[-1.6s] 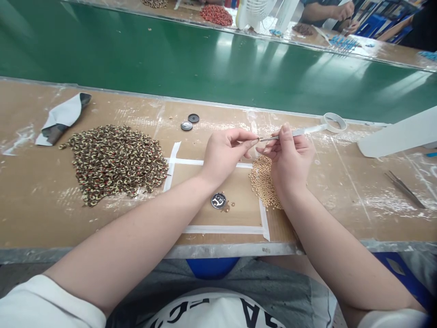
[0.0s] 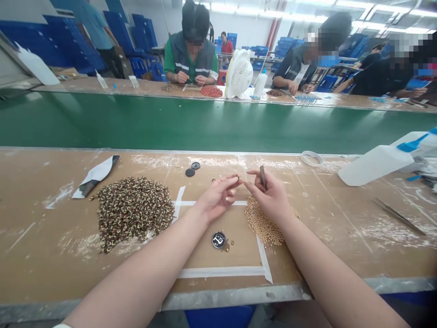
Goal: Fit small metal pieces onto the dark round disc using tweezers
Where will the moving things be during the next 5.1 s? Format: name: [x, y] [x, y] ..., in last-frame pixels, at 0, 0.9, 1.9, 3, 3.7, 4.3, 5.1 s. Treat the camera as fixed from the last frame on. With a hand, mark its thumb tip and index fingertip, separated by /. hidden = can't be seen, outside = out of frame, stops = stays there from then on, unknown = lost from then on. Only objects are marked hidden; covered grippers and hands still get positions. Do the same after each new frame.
metal tweezers: [263, 177] [250, 186] [268, 160] [266, 167] [273, 168] [263, 180] [269, 178]
small dark and gold bead: hidden hidden hidden hidden hidden [234, 181] [241, 189]
left hand: [239, 179]/[238, 177] [242, 188]/[240, 188] [159, 187]/[156, 190] [159, 186]/[157, 189] [227, 180]/[224, 180] [233, 182]/[232, 184] [242, 188]/[241, 198]
right hand: [248, 183]/[248, 175] [240, 188]/[238, 185] [265, 166]/[255, 161] [265, 167]/[256, 169] [270, 164]/[265, 167] [259, 178]/[259, 186] [268, 173]/[261, 183]

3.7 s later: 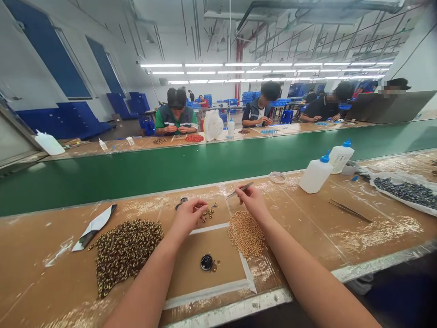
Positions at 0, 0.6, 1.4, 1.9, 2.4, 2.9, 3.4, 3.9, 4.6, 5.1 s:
metal tweezers: [240, 190] [237, 200] [237, 197] [232, 203] [230, 200] [229, 204] [235, 199] stops
small dark and gold bead: hidden [213, 205] [220, 210] [218, 214] [216, 212] [215, 211] [215, 208] stops
left hand: [208, 205]/[207, 206] [212, 205]/[213, 208] [220, 209]/[222, 219] [218, 210]/[220, 220] [215, 208]/[217, 217] [215, 207]/[217, 217] [213, 206]/[216, 215] [215, 206]/[215, 215] [215, 205]/[219, 212] [217, 207]/[219, 212]
right hand: [236, 187]/[237, 190] [232, 199]/[235, 206] [235, 194]/[234, 202] [229, 201]/[229, 206] [224, 205]/[223, 204] [222, 208]/[221, 209] [224, 203]/[226, 209] stops

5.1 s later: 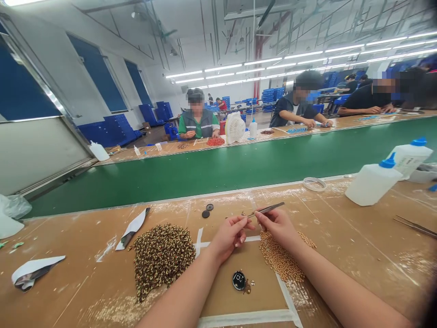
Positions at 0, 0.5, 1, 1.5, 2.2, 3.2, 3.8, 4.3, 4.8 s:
small dark and gold bead: [247, 218] [246, 219] [246, 218] [247, 219] [247, 219] [248, 224] [248, 225] [249, 223] [254, 230]
left hand: [248, 219]/[250, 224] [246, 217]/[246, 224] [246, 217]/[247, 224] [248, 218]/[248, 226] [247, 220]/[246, 226] [249, 224]/[244, 230] [249, 225]/[245, 230] [251, 226]/[247, 231] [256, 232]/[253, 235]

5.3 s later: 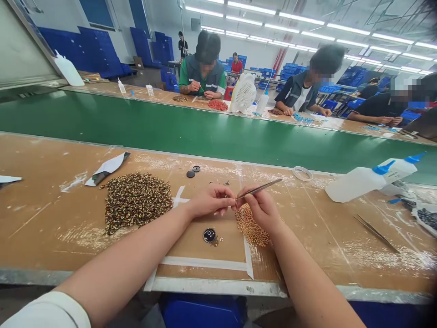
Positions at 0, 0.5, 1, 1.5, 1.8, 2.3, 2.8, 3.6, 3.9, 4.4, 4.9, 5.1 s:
metal tweezers: [259, 189] [254, 186] [240, 195] [224, 214] [222, 215] [224, 215] [255, 181] [257, 180] [254, 182] stops
small dark and gold bead: [235, 200] [236, 200] hidden hidden hidden hidden [236, 191] [233, 187] stops
left hand: [237, 202]/[233, 204] [237, 202]/[234, 206] [229, 186]/[235, 183] [231, 186]/[236, 184] [231, 185]/[232, 184] [232, 189]/[238, 182] [235, 192]/[234, 188] stops
right hand: [246, 195]/[240, 199] [245, 191]/[242, 197] [233, 202]/[234, 211] [215, 226]/[221, 234] [214, 227]/[221, 236] [215, 227]/[220, 235] [250, 181]/[250, 190] [250, 180]/[251, 190] [248, 182]/[248, 190] [245, 183]/[244, 191] stops

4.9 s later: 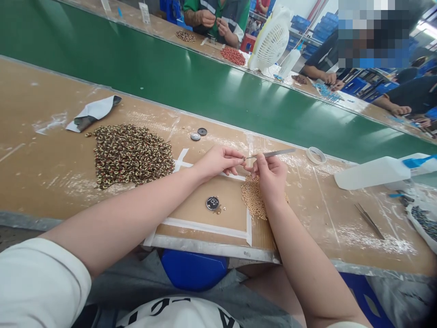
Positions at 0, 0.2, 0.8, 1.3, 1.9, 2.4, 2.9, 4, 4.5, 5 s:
metal tweezers: [271, 154] [270, 154] [270, 156] [270, 155] [252, 168] [251, 169] [274, 159] [273, 160] [272, 161] [269, 161]
left hand: [245, 161]/[245, 159] [245, 162]/[245, 159] [244, 161]/[241, 157] [242, 160]/[241, 156] [233, 160]/[235, 155] [238, 159]/[239, 158] [250, 164]/[251, 174] [249, 156]/[238, 170] [249, 156]/[239, 171] [208, 147]/[201, 149]
right hand: [260, 154]/[255, 161] [259, 154]/[254, 161] [256, 154]/[252, 163] [258, 153]/[254, 164] [246, 178]/[247, 184] [245, 179]/[249, 185] [260, 163]/[255, 165] [254, 162]/[250, 162] [253, 162]/[250, 162] [253, 163]/[249, 166]

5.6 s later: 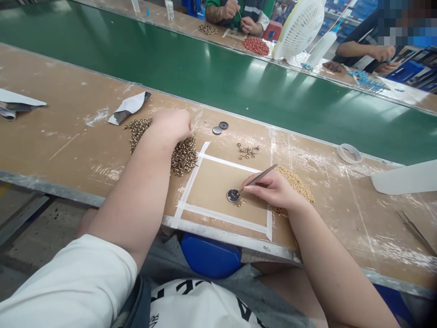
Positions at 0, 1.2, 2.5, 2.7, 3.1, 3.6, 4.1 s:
metal tweezers: [257, 179] [296, 150] [291, 150] stops
left hand: [191, 139]/[188, 135] [265, 156]/[262, 152] [265, 160]/[262, 156] [265, 160]/[262, 156] [265, 159]/[261, 155] [266, 160]/[262, 156] [257, 158]/[256, 159]
right hand: [246, 190]/[243, 193] [289, 148]/[285, 157] [279, 150]/[280, 161] [279, 149]/[279, 161] [278, 150]/[278, 162] [281, 148]/[280, 161] [279, 157]/[281, 166]

